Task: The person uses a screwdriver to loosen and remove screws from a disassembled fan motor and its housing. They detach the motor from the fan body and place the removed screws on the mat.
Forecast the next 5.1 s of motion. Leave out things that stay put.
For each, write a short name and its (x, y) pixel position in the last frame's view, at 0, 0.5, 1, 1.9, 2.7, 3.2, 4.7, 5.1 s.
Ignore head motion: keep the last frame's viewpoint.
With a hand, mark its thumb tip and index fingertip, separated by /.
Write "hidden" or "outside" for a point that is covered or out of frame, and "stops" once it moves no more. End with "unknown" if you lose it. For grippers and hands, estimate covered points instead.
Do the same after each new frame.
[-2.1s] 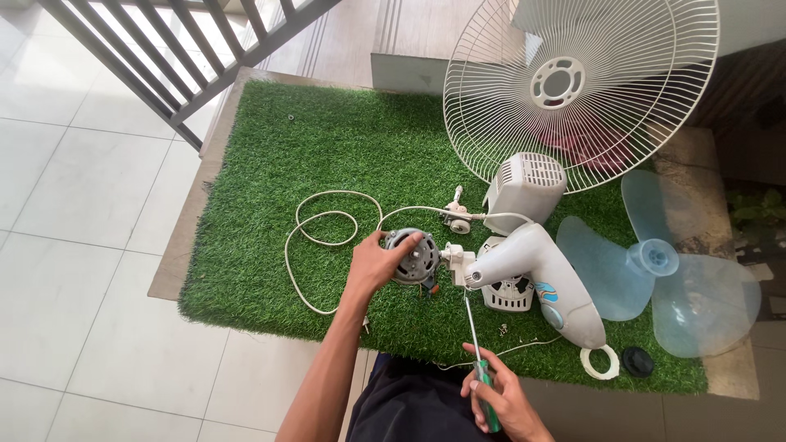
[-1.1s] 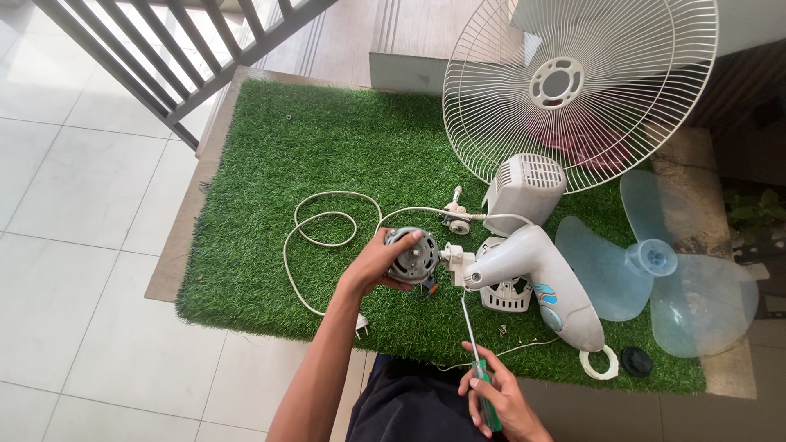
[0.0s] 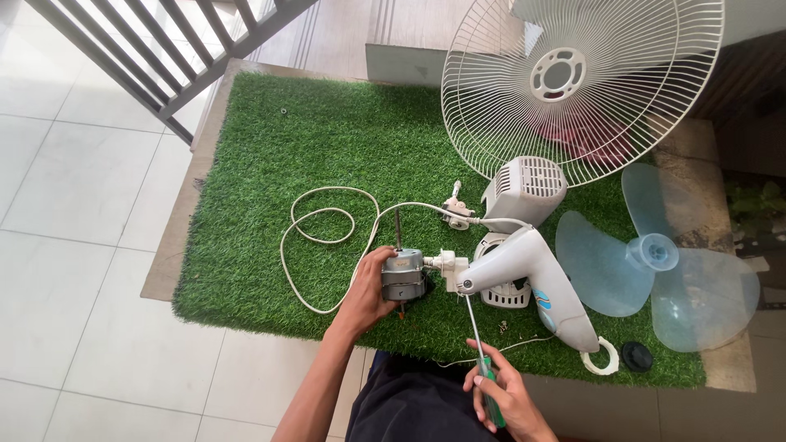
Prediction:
green-handled screwdriver: (486, 370) (496, 362) (512, 355) (512, 358) (501, 326) (493, 323) (480, 307) (481, 316)
left hand: (402, 305)/(393, 251) (414, 280)/(398, 246) (456, 287)/(441, 272) (456, 281)/(442, 270) (462, 282)/(444, 268) stops
right hand: (475, 379)/(469, 338) (486, 378)/(483, 332) (507, 373)/(508, 328) (539, 377)/(509, 344) (489, 321)/(491, 306) (480, 318)/(483, 301) (471, 316)/(476, 301) (475, 330)/(470, 314)

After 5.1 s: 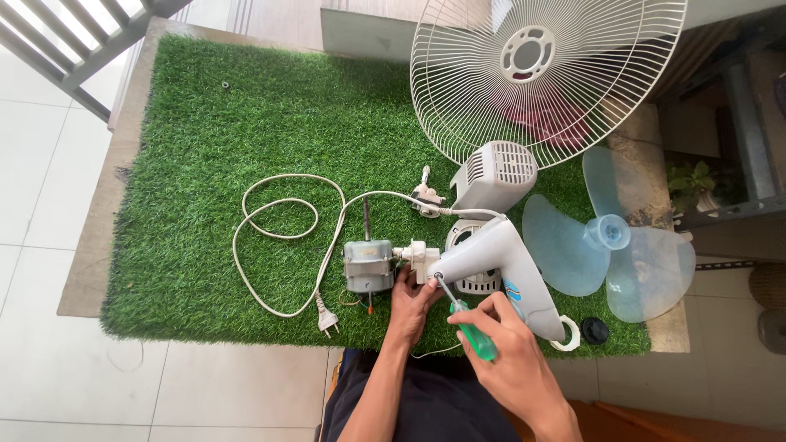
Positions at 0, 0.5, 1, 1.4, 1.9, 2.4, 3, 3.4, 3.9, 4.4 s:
green-handled screwdriver: (465, 320) (431, 339) (415, 310) (398, 285) (391, 278) (384, 277) (366, 254) (355, 243) (349, 244) (357, 244)
metal fan motor: (368, 266) (306, 304) (295, 291) (298, 286) (297, 287) (293, 287) (289, 271) stops
white plastic fan body: (510, 254) (433, 204) (405, 205) (404, 202) (399, 204) (396, 208) (411, 214) stops
left hand: (435, 281)/(415, 260) (385, 278)/(366, 255) (369, 266)/(351, 252) (372, 264)/(354, 249) (370, 265)/(353, 249) (363, 265)/(353, 248) (345, 254)/(350, 245) (332, 260)/(351, 247) (331, 277)/(335, 264) (357, 260)/(365, 242)
right hand: (460, 335)/(454, 319) (429, 366)/(417, 349) (415, 325)/(417, 299) (391, 296)/(401, 273) (382, 290)/(396, 268) (376, 289)/(395, 272) (357, 256)/(351, 235) (341, 246)/(348, 232) (335, 252)/(338, 234) (339, 262)/(319, 218)

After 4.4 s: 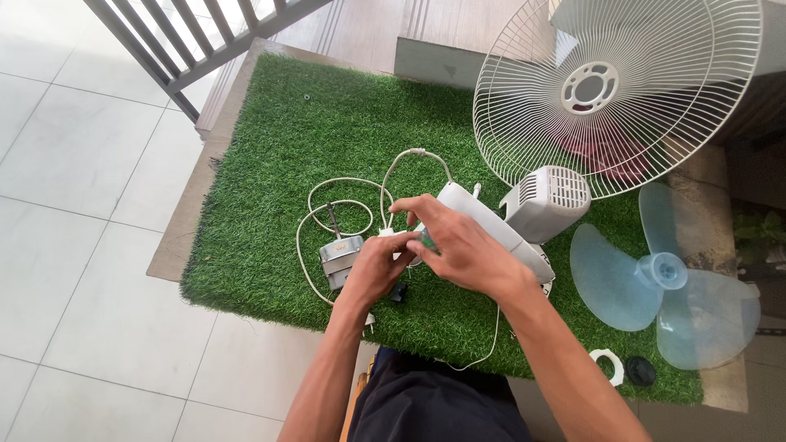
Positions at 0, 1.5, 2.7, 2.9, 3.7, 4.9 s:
green-handled screwdriver: (419, 237) (377, 274) (410, 264) (407, 251) (449, 245) (449, 243)
metal fan motor: (344, 260) (338, 261) (379, 231) (383, 224) (404, 225) (391, 230)
white plastic fan body: (475, 215) (466, 219) (489, 310) (487, 311) (504, 332) (493, 325)
left hand: (413, 256)/(422, 241) (407, 271)/(407, 251) (431, 267)/(439, 282) (429, 259)/(440, 258) (412, 273)/(404, 253) (430, 279)/(406, 263)
right hand: (406, 246)/(396, 204) (421, 252)/(421, 240) (435, 285)/(432, 274) (433, 293)/(424, 286) (440, 254)/(449, 225) (436, 247)/(452, 220)

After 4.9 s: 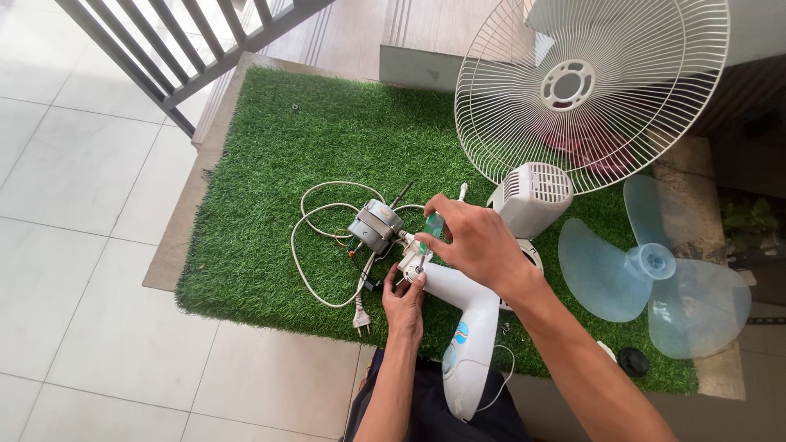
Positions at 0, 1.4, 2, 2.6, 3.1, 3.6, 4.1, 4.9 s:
green-handled screwdriver: (430, 235) (431, 243) (429, 250) (431, 240) (435, 246) (438, 246) (449, 249) (444, 241)
white plastic fan body: (478, 314) (476, 316) (477, 316) (478, 317) (474, 314) (472, 318) (462, 327) (461, 328)
right hand: (417, 239)/(432, 213) (416, 243)/(437, 227) (415, 247)/(417, 224) (416, 241)/(437, 226) (438, 253)/(436, 231) (440, 254)/(438, 233) (452, 244)/(459, 227) (448, 236)/(449, 211)

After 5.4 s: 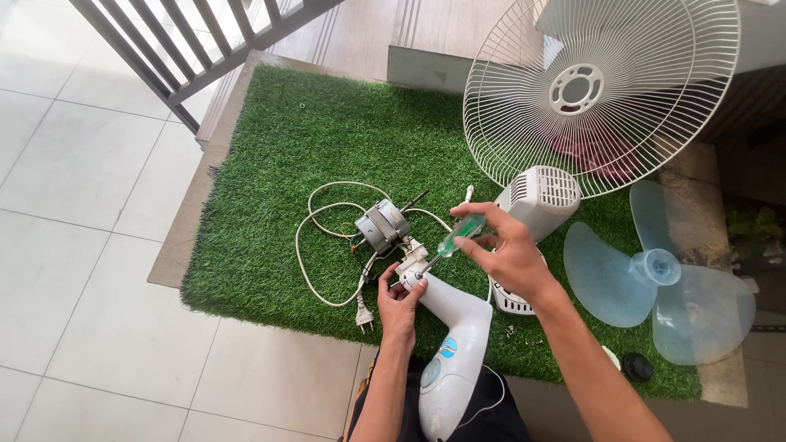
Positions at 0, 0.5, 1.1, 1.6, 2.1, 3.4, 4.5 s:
left hand: (425, 283)/(399, 265) (414, 279)/(400, 266) (417, 277)/(403, 265) (402, 278)/(401, 265) (409, 276)/(399, 262) (416, 276)/(399, 266) (416, 275)/(401, 265)
right hand: (455, 243)/(453, 214) (467, 247)/(454, 220) (459, 236)/(460, 216) (454, 234)/(454, 223) (460, 243)/(460, 212) (458, 248)/(464, 229) (460, 237)/(464, 228)

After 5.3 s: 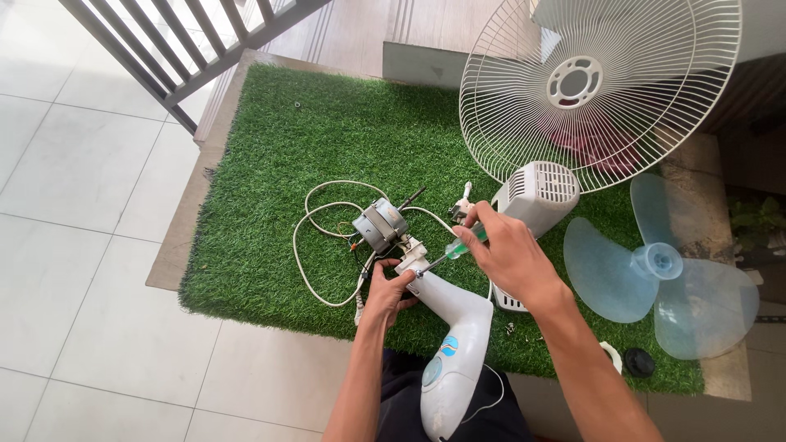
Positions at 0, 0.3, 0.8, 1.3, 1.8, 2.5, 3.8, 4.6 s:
right hand: (461, 235)/(475, 229) (445, 239)/(456, 222) (454, 237)/(466, 231) (461, 234)/(475, 231) (459, 248)/(462, 229) (467, 237)/(474, 228) (456, 247)/(465, 231) (466, 239)/(479, 233)

